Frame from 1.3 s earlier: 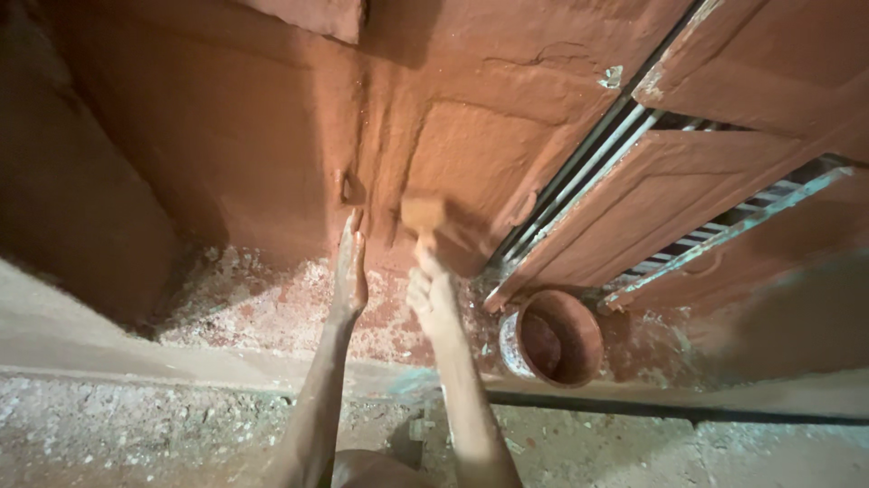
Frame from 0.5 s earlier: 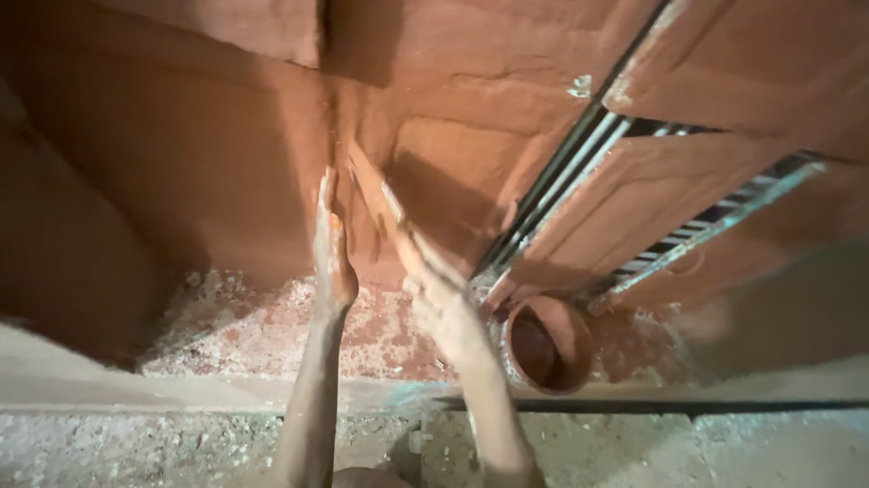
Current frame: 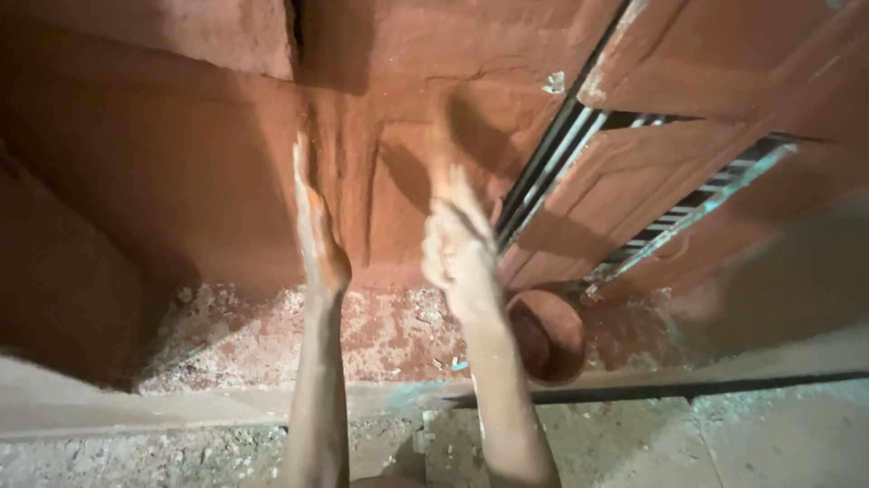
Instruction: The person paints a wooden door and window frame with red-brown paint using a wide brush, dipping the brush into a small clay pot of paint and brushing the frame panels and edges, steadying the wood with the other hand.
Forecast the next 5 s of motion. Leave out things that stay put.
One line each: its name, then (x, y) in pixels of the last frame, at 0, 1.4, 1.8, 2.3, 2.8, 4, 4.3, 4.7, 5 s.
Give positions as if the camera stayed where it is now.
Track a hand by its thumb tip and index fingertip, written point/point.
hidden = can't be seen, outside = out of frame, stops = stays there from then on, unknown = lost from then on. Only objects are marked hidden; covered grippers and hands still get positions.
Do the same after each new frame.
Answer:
wide paint brush with wooden handle: (444, 163) (411, 124) (364, 118) (431, 155) outside outside (401, 217) (560, 374) (582, 368)
left hand: (315, 195)/(299, 138) (324, 177)/(306, 117) (291, 112)/(243, 33) outside outside outside outside (507, 405)/(494, 361) (555, 409)/(541, 353)
right hand: (447, 215)/(455, 173) (445, 193)/(446, 136) (400, 172)/(402, 140) (442, 244)/(462, 166) (456, 94)/outside outside (392, 235)/(378, 191) (544, 407)/(559, 370) (584, 395)/(592, 367)

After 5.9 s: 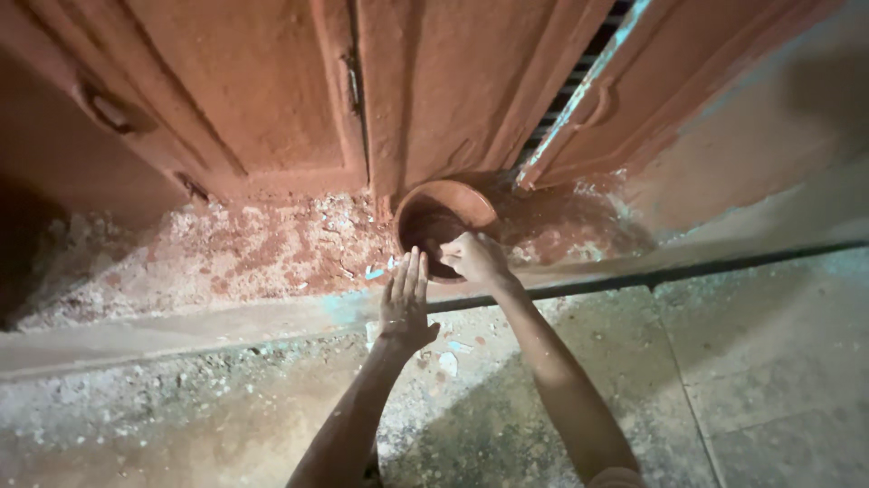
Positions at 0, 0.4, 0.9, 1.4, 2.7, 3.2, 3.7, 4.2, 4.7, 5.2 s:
wide paint brush with wooden handle: (447, 245) (487, 225) (548, 228) (485, 270) (86, 70) (146, 130) (160, 212) (79, 104) (143, 179) (171, 186)
left hand: (444, 321)/(424, 240) (442, 319)/(425, 238) (444, 323)/(425, 241) (448, 290)/(416, 234) outside outside outside outside outside/(0, 148) (37, 192)/(25, 158)
right hand: (436, 253)/(438, 252) (512, 243)/(502, 224) (581, 302)/(593, 282) (495, 324)/(485, 319) (135, 140)/(137, 94) (134, 184)/(167, 146) (148, 243)/(170, 220) (88, 190)/(115, 136) (153, 218)/(160, 200) (156, 210)/(178, 182)

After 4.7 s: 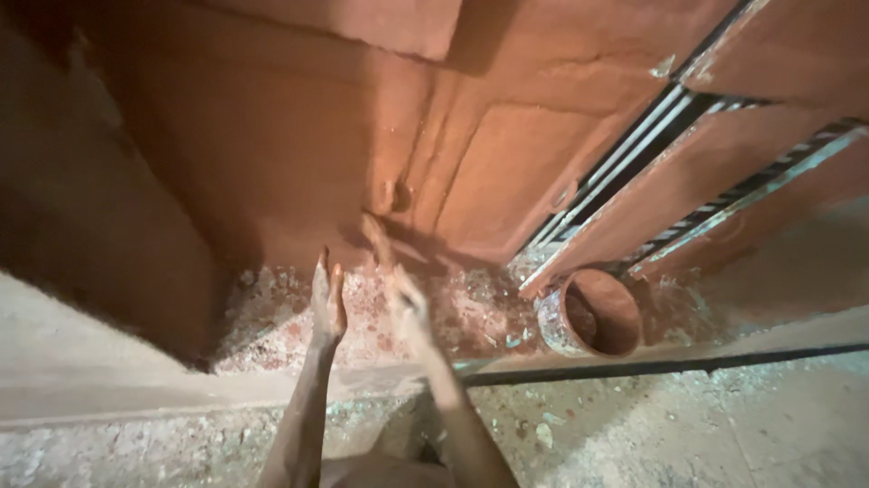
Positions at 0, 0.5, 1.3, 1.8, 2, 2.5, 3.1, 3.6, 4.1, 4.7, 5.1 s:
wide paint brush with wooden handle: (383, 251) (401, 258) (473, 296) (463, 276) (534, 274) (483, 269) (445, 272) (485, 238) (596, 179) (556, 229) (548, 251)
left hand: (339, 248)/(324, 222) (365, 262)/(337, 231) (389, 273)/(361, 241) (411, 276)/(382, 242) (453, 268)/(419, 231) (451, 285)/(416, 257) (447, 268)/(418, 230) (444, 261)/(413, 225) (493, 266)/(462, 227) (507, 269)/(476, 231) (509, 272)/(479, 233)
right hand: (390, 284)/(387, 268) (391, 277)/(402, 255) (459, 287)/(467, 275) (456, 274)/(457, 264) (519, 281)/(525, 267) (483, 286)/(486, 264) (468, 302)/(457, 276) (484, 273)/(488, 251) (587, 227)/(599, 196) (547, 268)/(564, 230) (548, 268)/(549, 258)

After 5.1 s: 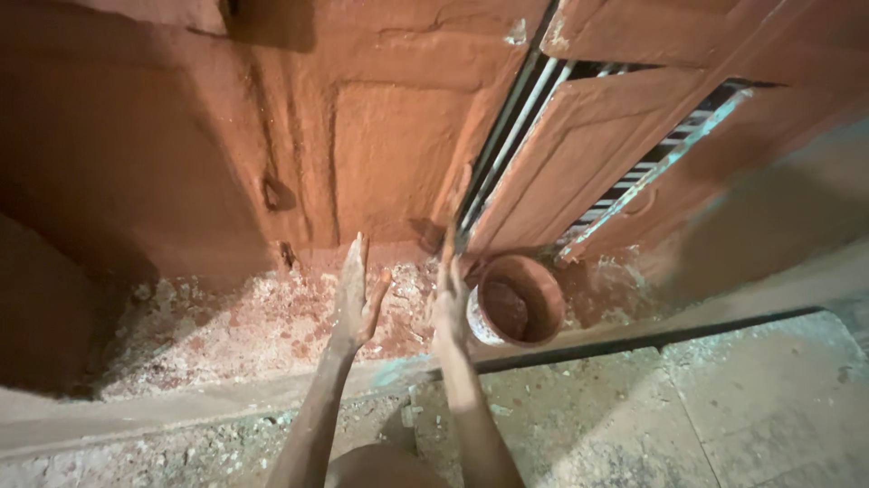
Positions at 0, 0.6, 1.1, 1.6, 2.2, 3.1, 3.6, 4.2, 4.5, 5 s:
wide paint brush with wooden handle: (449, 241) (462, 183) (462, 189) (359, 224) (357, 244) (353, 245) (433, 253) (426, 236) (374, 245) (429, 234)
left hand: (393, 268)/(362, 227) (401, 240)/(370, 201) (384, 244)/(357, 204) (317, 258)/(292, 219) (317, 262)/(289, 227) (331, 278)/(329, 245) (327, 277)/(325, 245) (322, 262)/(314, 225) (317, 268)/(317, 233) (313, 257)/(292, 222)
right hand: (447, 259)/(456, 248) (455, 229)/(466, 201) (459, 215)/(457, 206) (377, 262)/(381, 243) (353, 274)/(365, 253) (361, 271)/(369, 244) (419, 261)/(438, 241) (419, 266)/(430, 253) (372, 279)/(383, 258) (419, 264)/(431, 250)

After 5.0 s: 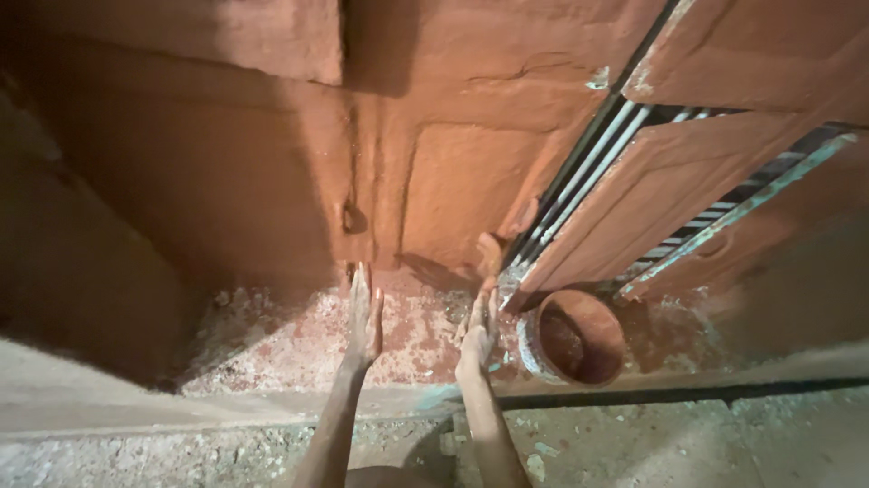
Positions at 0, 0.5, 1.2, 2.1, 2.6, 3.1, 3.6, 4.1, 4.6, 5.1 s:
wide paint brush with wooden handle: (490, 264) (400, 251) (422, 253) (469, 253) (394, 278) (484, 278) (449, 251) (379, 268) (473, 271) (451, 263)
left hand: (384, 281)/(366, 246) (375, 278)/(362, 239) (393, 282)/(372, 242) (393, 285)/(375, 250) (387, 299)/(370, 260) (384, 288)/(366, 252) (387, 283)/(369, 249) (375, 286)/(356, 248) unknown
right hand: (480, 294)/(491, 280) (414, 298)/(418, 282) (432, 294)/(434, 277) (464, 287)/(472, 272) (402, 307)/(406, 286) (470, 291)/(487, 278) (452, 289)/(456, 274) (394, 307)/(397, 286) (461, 292)/(475, 278) (447, 290)/(454, 278)

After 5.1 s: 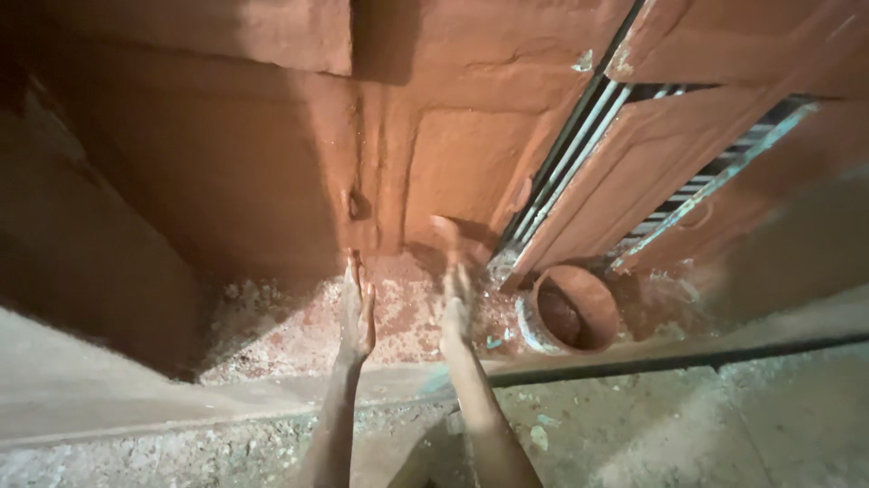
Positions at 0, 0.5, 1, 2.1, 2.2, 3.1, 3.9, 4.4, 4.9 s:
wide paint brush with wooden handle: (451, 244) (400, 250) (487, 243) (412, 238) (457, 231) (480, 246) (466, 245) (465, 244) (393, 288)
right hand: (449, 269)/(455, 258) (412, 280)/(411, 260) (475, 251)/(484, 235) (420, 265)/(424, 250) (455, 255)/(462, 240) (460, 262)/(481, 251) (445, 264)/(468, 243) (446, 268)/(466, 250) (394, 316)/(397, 288)

